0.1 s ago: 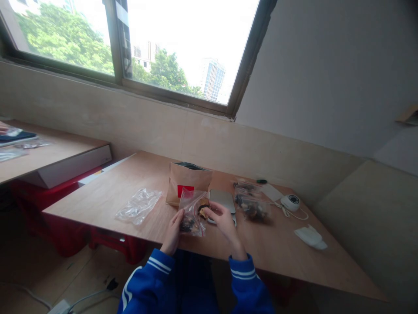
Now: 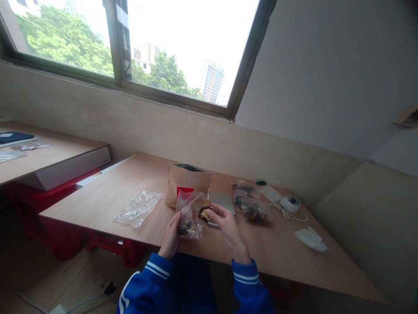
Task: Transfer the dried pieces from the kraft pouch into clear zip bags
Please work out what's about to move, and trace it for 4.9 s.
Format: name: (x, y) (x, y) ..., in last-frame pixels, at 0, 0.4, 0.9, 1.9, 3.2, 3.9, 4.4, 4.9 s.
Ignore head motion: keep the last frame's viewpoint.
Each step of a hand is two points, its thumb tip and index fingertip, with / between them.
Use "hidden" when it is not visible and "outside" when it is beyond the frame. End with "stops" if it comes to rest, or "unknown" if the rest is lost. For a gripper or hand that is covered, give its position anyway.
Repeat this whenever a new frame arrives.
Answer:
clear zip bag with red seal line: (190, 215) (191, 216) (193, 219) (192, 218) (192, 224) stops
large curved tan dried slice: (205, 213) (206, 166) hidden hidden hidden hidden hidden hidden
small tan and dark dried piece: hidden hidden hidden hidden hidden (197, 228) (205, 194) hidden
left hand: (181, 212)/(187, 210) (182, 214)/(188, 213) (184, 216)/(188, 216) (181, 214)/(189, 210) (181, 214)/(189, 212) (183, 215)/(189, 225) stops
right hand: (208, 211)/(207, 204) (207, 168)/(209, 161) (193, 170)/(184, 168) (200, 220)/(197, 219) (189, 232)/(187, 229) (195, 227)/(195, 226) (207, 196)/(206, 194) (196, 164)/(192, 165)

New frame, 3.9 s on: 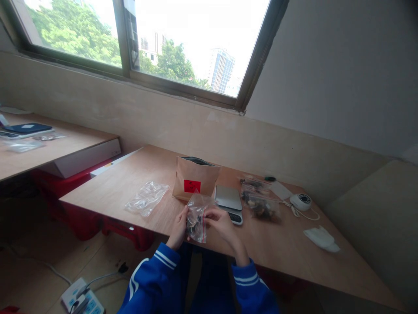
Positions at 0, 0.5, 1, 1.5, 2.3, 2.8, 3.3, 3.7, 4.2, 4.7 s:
small tan and dark dried piece: (203, 220) (212, 188) hidden hidden hidden hidden hidden hidden hidden hidden
left hand: (190, 207)/(195, 217) (189, 207)/(195, 215) (189, 206)/(195, 216) (188, 206)/(197, 210) (190, 208)/(197, 205) (192, 210)/(198, 214) stops
right hand: (201, 219)/(201, 218) (214, 189)/(213, 187) (204, 157)/(200, 157) (206, 158)/(202, 155) (196, 227)/(189, 222) (188, 232)/(188, 221) (191, 232)/(189, 225) (189, 239)/(186, 223) (197, 227)/(192, 220) (210, 220)/(206, 216)

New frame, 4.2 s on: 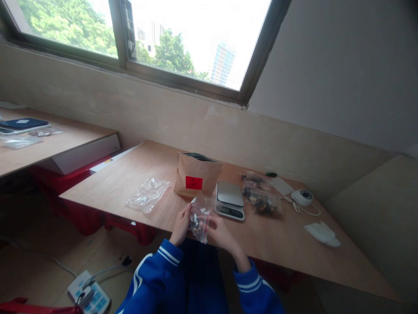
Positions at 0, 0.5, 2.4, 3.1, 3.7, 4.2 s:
clear zip bag with red seal line: (201, 218) (200, 219) (205, 217) (208, 227) (194, 221) (174, 221)
right hand: (199, 224)/(195, 217) (212, 217)/(208, 213) (210, 221)/(214, 217) (197, 232)/(195, 220) (217, 207)/(216, 208) (211, 160)/(208, 157)

